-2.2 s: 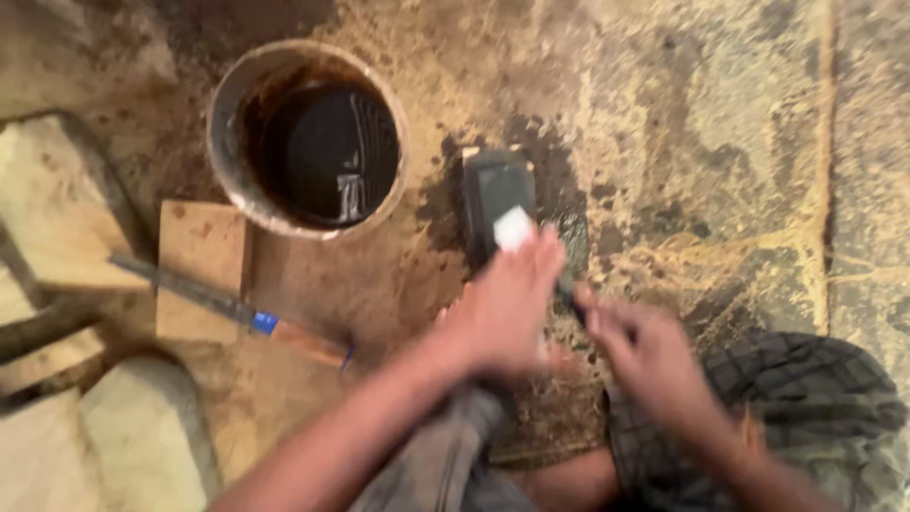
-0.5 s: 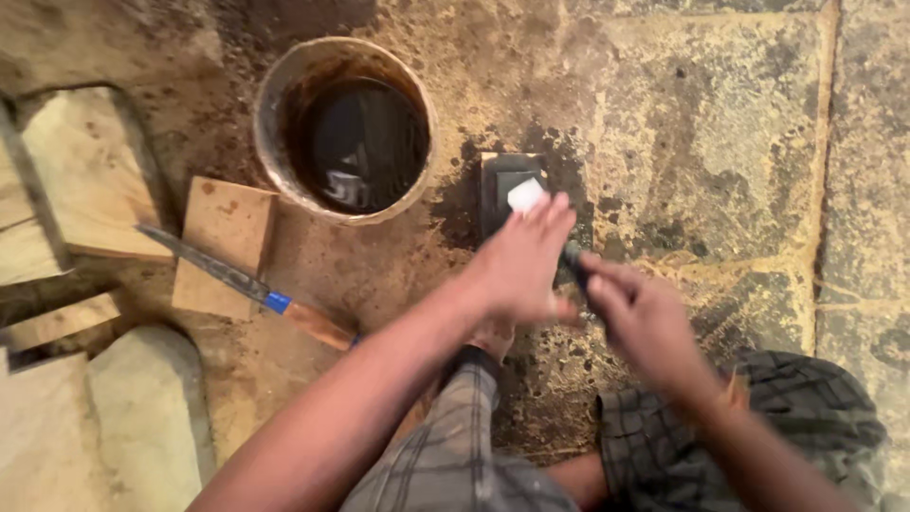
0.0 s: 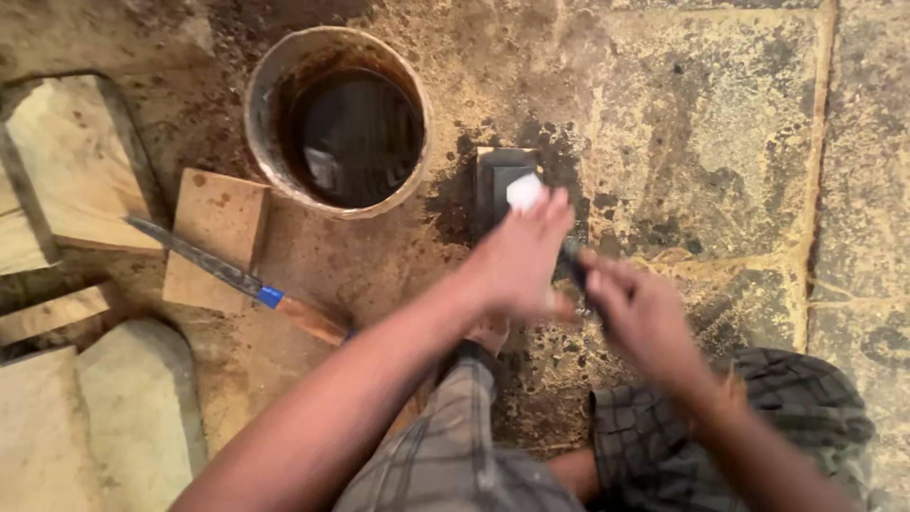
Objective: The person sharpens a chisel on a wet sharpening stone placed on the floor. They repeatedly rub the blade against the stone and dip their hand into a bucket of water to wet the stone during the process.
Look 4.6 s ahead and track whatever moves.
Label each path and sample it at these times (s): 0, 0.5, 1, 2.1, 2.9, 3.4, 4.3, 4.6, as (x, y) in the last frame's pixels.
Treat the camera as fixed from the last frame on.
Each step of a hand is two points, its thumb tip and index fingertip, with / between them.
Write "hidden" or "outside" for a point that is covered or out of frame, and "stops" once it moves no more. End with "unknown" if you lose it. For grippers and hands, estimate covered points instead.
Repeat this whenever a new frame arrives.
chisel with dark green handle: (569, 250) (570, 261) (574, 258) (561, 326) (559, 243) (561, 242) (566, 267) (569, 328)
left hand: (572, 331)/(565, 212) (576, 343)/(570, 214) (553, 300)/(579, 194) (556, 398)/(559, 271) (550, 307)/(549, 192) (559, 298)/(556, 193) (561, 338)/(566, 218) (553, 404)/(560, 278)
right hand: (599, 284)/(583, 266) (599, 297)/(590, 281) (599, 292)/(590, 271) (574, 353)/(567, 314) (580, 287)/(575, 249) (583, 284)/(577, 252) (592, 310)/(584, 279) (576, 353)/(570, 313)

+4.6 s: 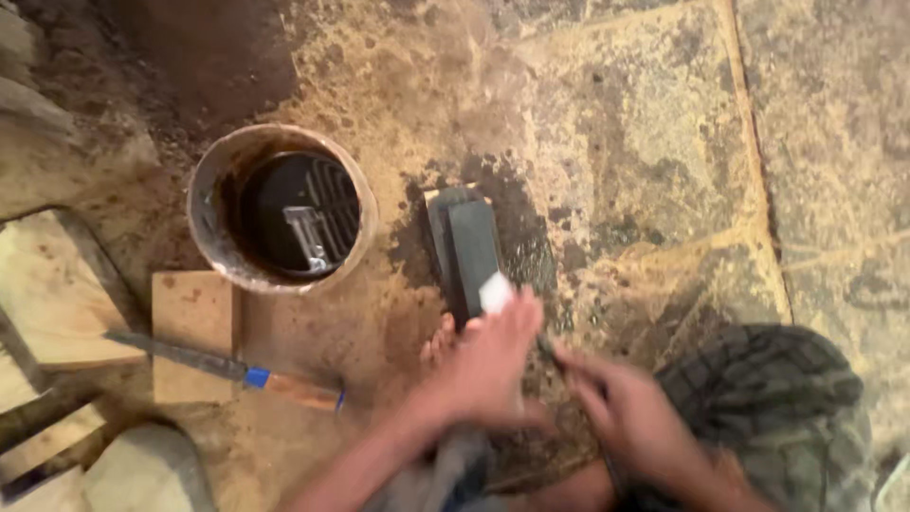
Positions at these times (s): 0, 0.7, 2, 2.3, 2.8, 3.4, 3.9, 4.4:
chisel with dark green handle: (545, 346) (529, 288) (551, 346) (532, 244) (540, 245) (573, 308) (536, 300) (546, 316)
left hand: (546, 423)/(530, 297) (542, 360)/(515, 247) (556, 411)/(543, 289) (549, 300)/(518, 196) (549, 302)/(525, 200) (344, 201)/(326, 201) (547, 324)/(500, 241) (526, 299)/(481, 219)
right hand: (554, 371)/(542, 332) (560, 322)/(547, 300) (563, 332)/(552, 305) (558, 270)/(546, 252) (564, 267)/(552, 248) (599, 359)/(569, 328) (560, 337)/(535, 324) (586, 381)/(553, 354)

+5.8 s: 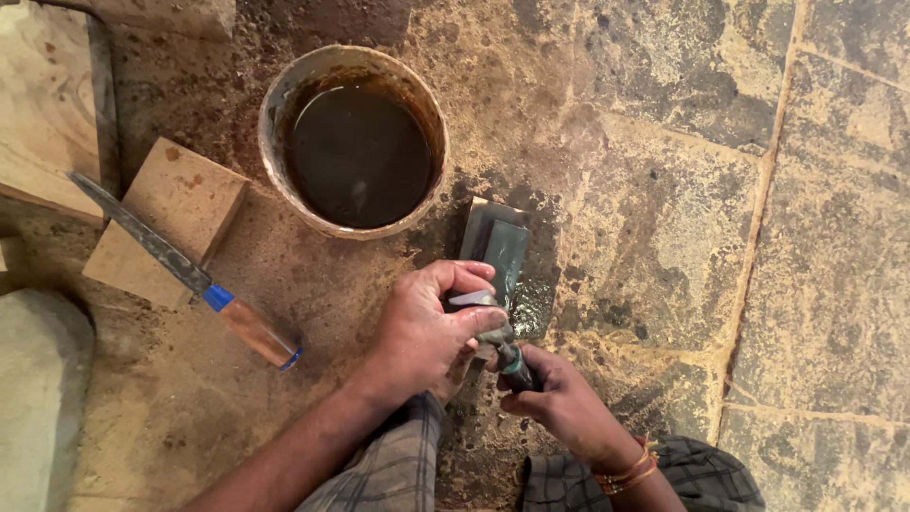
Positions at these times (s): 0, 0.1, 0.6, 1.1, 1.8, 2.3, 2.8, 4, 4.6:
chisel with dark green handle: (506, 356) (506, 353) (501, 369) (564, 338) (543, 336) (534, 372) (533, 339) (521, 384) (507, 339)
left hand: (502, 313)/(487, 296) (502, 312)/(485, 295) (516, 330)/(503, 298) (494, 289)/(486, 226) (479, 299)/(485, 288) (487, 431)/(508, 352) (511, 403)/(521, 294) (493, 457)/(524, 333) (483, 413)/(517, 297)
right hand: (506, 405)/(489, 373) (506, 401)/(490, 370) (499, 427)/(481, 388) (547, 389)/(563, 349) (547, 390)/(566, 335) (555, 422)/(553, 386) (552, 383)/(541, 369) (538, 428)/(535, 398) (524, 397)/(519, 371)

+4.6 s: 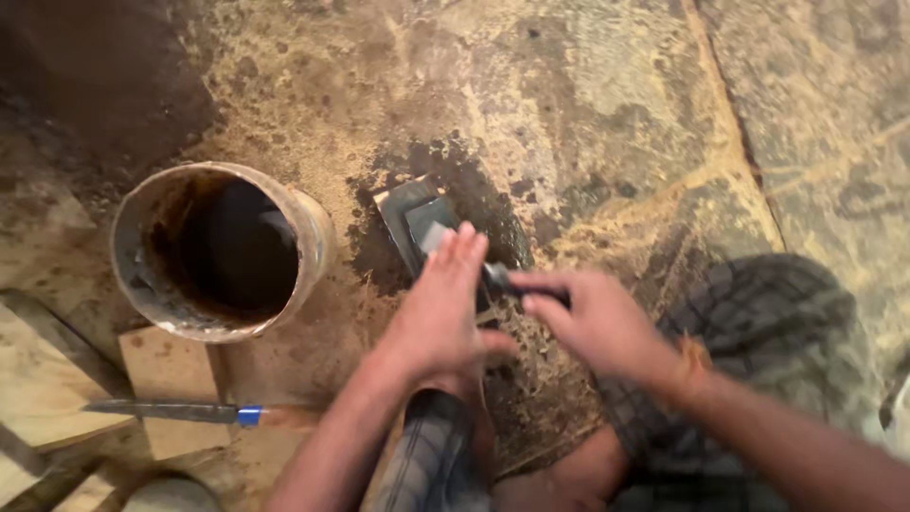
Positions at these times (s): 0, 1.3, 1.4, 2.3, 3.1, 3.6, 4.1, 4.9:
chisel with dark green handle: (496, 277) (536, 347) (518, 295) (550, 342) (513, 248) (514, 258) (505, 256) (538, 305)
left hand: (512, 355)/(478, 236) (555, 427)/(523, 298) (532, 364)/(496, 250) (553, 424)/(535, 293) (533, 329)/(492, 216) (532, 329)/(492, 216) (534, 322)/(488, 206) (543, 377)/(513, 261)
right hand: (544, 316)/(532, 294) (558, 375)/(540, 340) (554, 331)/(539, 304) (579, 374)/(565, 337) (545, 279)/(531, 251) (555, 296)/(540, 267) (538, 289)/(526, 259) (568, 332)/(553, 305)

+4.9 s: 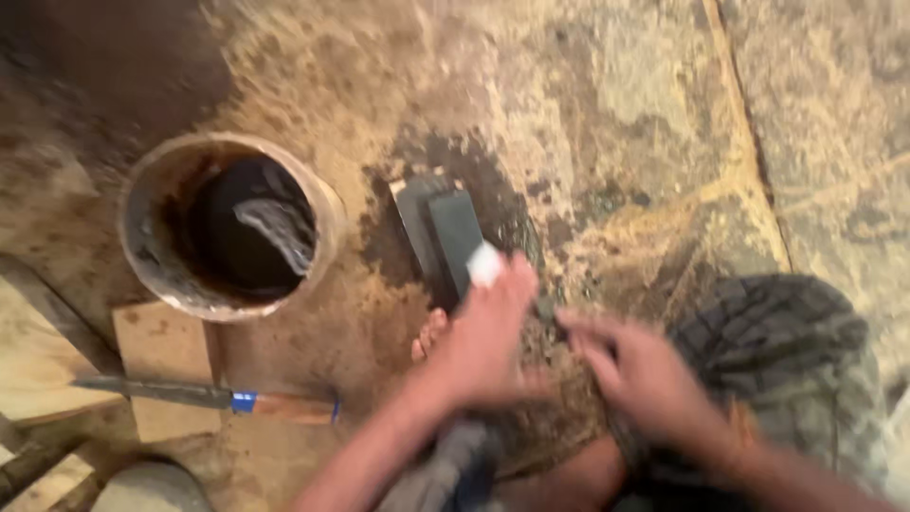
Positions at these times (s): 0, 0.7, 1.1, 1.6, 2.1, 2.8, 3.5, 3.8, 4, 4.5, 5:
chisel with dark green handle: (545, 310) (514, 259) (512, 234) (515, 235) (518, 240) (539, 311) (544, 262) (546, 312) (541, 251) (555, 265) (547, 261)
left hand: (546, 384)/(523, 264) (534, 323)/(495, 214) (539, 302)/(487, 189) (547, 300)/(491, 194) (546, 311)/(497, 200) (551, 390)/(519, 268) (549, 335)/(517, 220) (555, 382)/(531, 262) (551, 321)/(516, 204) (561, 343)/(524, 223) (554, 335)/(520, 217)
right hand: (575, 340)/(560, 311) (558, 305)/(543, 277) (555, 270)/(543, 243) (551, 267)/(537, 243) (554, 269)/(539, 239) (569, 342)/(552, 304) (583, 279)/(569, 261) (564, 338)/(549, 308) (581, 271)/(570, 260) (601, 289)/(582, 264) (582, 274)/(568, 249)

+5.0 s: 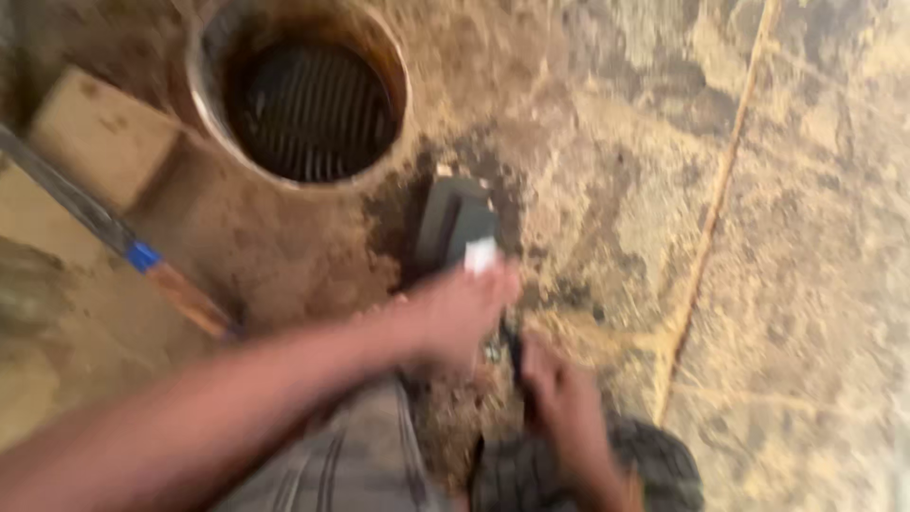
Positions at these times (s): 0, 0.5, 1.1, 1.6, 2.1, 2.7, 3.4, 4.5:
chisel with dark green handle: (508, 327) (496, 326) (509, 271) (510, 265) (564, 324) (449, 232) (462, 211) (468, 360)
left hand: (478, 392)/(508, 278) (470, 396)/(497, 280) (501, 335)/(523, 221) (501, 327)/(513, 214) (487, 306)/(466, 217) (469, 289)/(439, 209) (456, 253)/(447, 228) (472, 321)/(488, 281)
right hand: (530, 355)/(527, 328) (515, 363)/(510, 335) (530, 300)/(518, 280) (532, 293)/(522, 273) (594, 363)/(551, 331) (464, 314)/(459, 227) (487, 309)/(468, 239) (467, 416)/(449, 379)

